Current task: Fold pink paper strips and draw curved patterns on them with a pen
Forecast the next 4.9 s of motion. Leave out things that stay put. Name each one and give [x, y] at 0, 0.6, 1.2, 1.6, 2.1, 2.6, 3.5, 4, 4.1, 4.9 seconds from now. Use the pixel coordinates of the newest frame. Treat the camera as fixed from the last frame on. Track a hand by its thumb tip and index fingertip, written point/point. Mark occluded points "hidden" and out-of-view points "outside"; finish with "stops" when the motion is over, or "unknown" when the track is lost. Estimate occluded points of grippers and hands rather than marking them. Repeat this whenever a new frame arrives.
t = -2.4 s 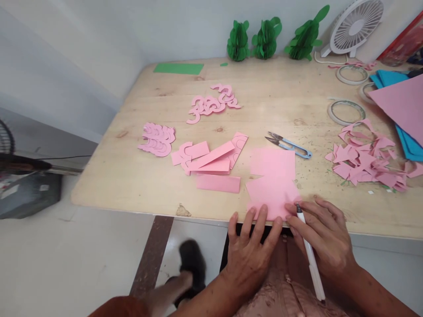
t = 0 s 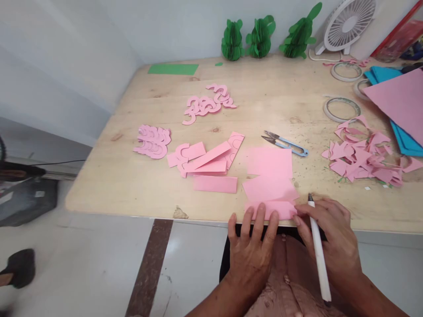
white pen: [319, 250] [310, 241] [307, 238] [305, 238] [305, 237] [305, 237] [308, 238] [304, 235] [304, 234] [298, 248]
right hand: [298, 216]/[297, 213] [295, 210]/[292, 210] [293, 210]/[289, 208] [293, 209]/[289, 207] [293, 209]/[288, 206] [295, 210]/[288, 206] [293, 209]/[290, 207] [291, 208]/[287, 204] [291, 208]/[287, 204] [289, 225]/[277, 218]

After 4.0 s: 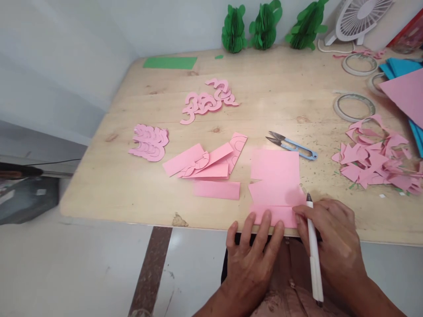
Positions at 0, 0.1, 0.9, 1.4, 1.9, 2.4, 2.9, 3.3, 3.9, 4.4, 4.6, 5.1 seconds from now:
white pen: [315, 249] [314, 249] [308, 263] [307, 260] [309, 263] [296, 272] [293, 266] stops
left hand: [269, 245]/[280, 226] [270, 246]/[281, 226] [274, 244]/[280, 225] [253, 228]/[253, 206] [252, 222]/[256, 206] [254, 224]/[258, 208] [254, 233]/[265, 223] [254, 239]/[262, 225] [261, 241]/[268, 224] [258, 241]/[267, 225] [257, 241]/[265, 224] [252, 241]/[260, 222]
right hand: [300, 218]/[295, 214] [299, 218]/[295, 213] [297, 237]/[284, 228] [295, 234]/[283, 227] [299, 236]/[285, 229] [289, 246]/[271, 234] [289, 245]/[270, 233] stops

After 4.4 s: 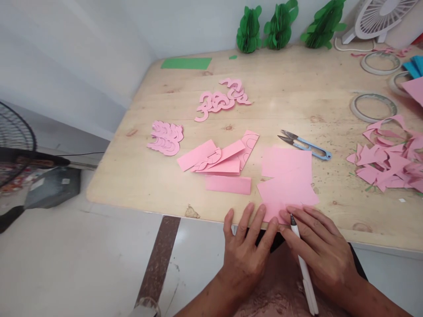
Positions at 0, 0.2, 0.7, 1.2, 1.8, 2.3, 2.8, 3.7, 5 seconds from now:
white pen: [303, 263] [303, 263] [305, 263] [305, 265] [308, 272] [338, 281] [336, 251] [332, 270] [334, 270]
pink paper piece: [286, 214] [286, 213] [284, 213] [287, 213] [288, 214] [288, 211] [261, 214] [235, 175] [242, 163]
pink paper piece: [287, 192] [287, 192] [287, 192] [287, 192] [287, 192] [287, 192] [290, 207] [282, 217] [283, 215]
folded pink paper strip: [228, 184] [228, 184] [228, 184] [228, 184] [228, 184] [228, 184] [228, 184] [228, 184] [225, 165]
left hand: [267, 237]/[276, 222] [266, 237]/[275, 221] [261, 236]/[270, 219] [256, 238]/[269, 221] [254, 236]/[268, 221] [254, 236]/[271, 221] [262, 236]/[277, 225] [219, 193]/[230, 184] [238, 179]/[249, 174]
right hand: [297, 241]/[279, 229] [298, 239]/[278, 230] [298, 240]/[282, 231] [297, 240]/[281, 231] [299, 251]/[286, 245] [332, 253]/[320, 251] [310, 227]/[303, 209] [314, 235]/[305, 235] [317, 231]/[305, 232]

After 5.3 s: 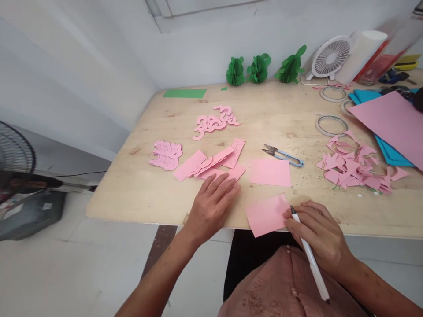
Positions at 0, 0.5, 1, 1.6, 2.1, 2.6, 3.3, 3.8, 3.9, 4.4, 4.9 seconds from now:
white pen: [310, 254] [313, 263] [312, 248] [307, 242] [306, 240] [307, 241] [308, 242] [308, 241] [308, 240] [294, 252] [303, 254]
left hand: [230, 200]/[243, 191] [261, 238]/[264, 231] [248, 227]/[254, 217] [271, 245]/[274, 226] [272, 244]/[272, 223] [273, 244]/[276, 223] [271, 243]/[275, 222] stops
right hand: [295, 225]/[286, 225] [298, 231]/[287, 231] [291, 219]/[287, 217] [289, 217]/[284, 211] [289, 217]/[286, 210] [288, 216]/[285, 209] [289, 217]/[288, 211] [292, 214]/[290, 212] [293, 213]/[290, 211] [283, 229]/[269, 220] [291, 230]/[278, 223]

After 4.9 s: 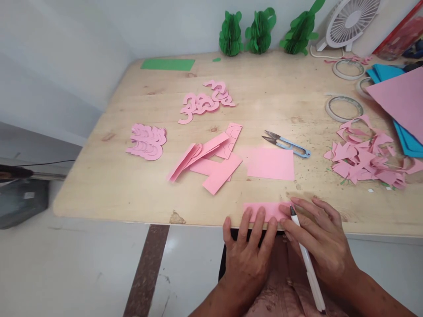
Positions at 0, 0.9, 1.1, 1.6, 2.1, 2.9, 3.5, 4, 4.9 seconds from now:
white pen: [308, 260] [315, 258] [313, 271] [330, 270] [314, 267] [317, 269] [307, 222] [316, 236] [322, 237]
pink paper piece: [268, 212] [270, 212] [269, 212] [270, 211] [269, 211] [269, 210] [216, 167] stops
pink paper piece: [270, 164] [270, 164] [270, 164] [270, 164] [270, 164] [270, 164] [272, 164] [268, 176] [272, 194]
folded pink paper strip: [206, 166] [206, 166] [206, 166] [206, 166] [206, 166] [206, 166] [229, 183] [212, 183] [212, 183]
left hand: [267, 240]/[274, 221] [268, 239]/[277, 220] [269, 240]/[276, 220] [268, 239]/[277, 219] [270, 238]/[281, 221] [232, 241]/[242, 222] [220, 210]/[221, 189] [266, 216]/[267, 192] [253, 209]/[264, 212]
right hand: [294, 230]/[279, 223] [298, 230]/[288, 225] [294, 238]/[283, 232] [316, 239]/[304, 240] [303, 241]/[289, 238] [304, 241]/[290, 237] [294, 199]/[283, 191] [299, 213]/[290, 203] [304, 206]/[293, 205]

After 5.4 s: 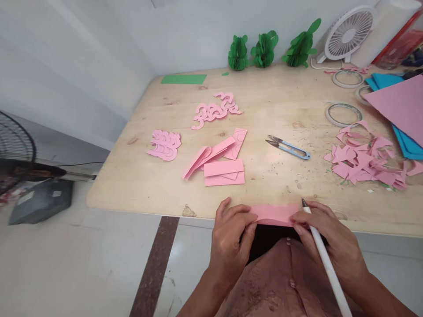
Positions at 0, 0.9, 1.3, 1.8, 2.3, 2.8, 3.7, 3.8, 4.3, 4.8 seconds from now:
white pen: [326, 259] [313, 244] [308, 236] [303, 231] [299, 228] [297, 227] [297, 227] [297, 227] [294, 224] [293, 222]
left hand: [250, 221]/[259, 222] [269, 242]/[281, 225] [270, 240]/[280, 221] [269, 239]/[279, 221] [271, 239]/[279, 220] [271, 238]/[279, 219] [269, 237]/[277, 219] stops
right hand: [300, 224]/[293, 221] [293, 217]/[289, 212] [291, 213]/[287, 207] [288, 207]/[286, 203] [287, 207]/[284, 201] [287, 206]/[282, 201] [286, 205]/[282, 202] [287, 205]/[282, 201] [285, 205]/[280, 199] [285, 203]/[280, 198]

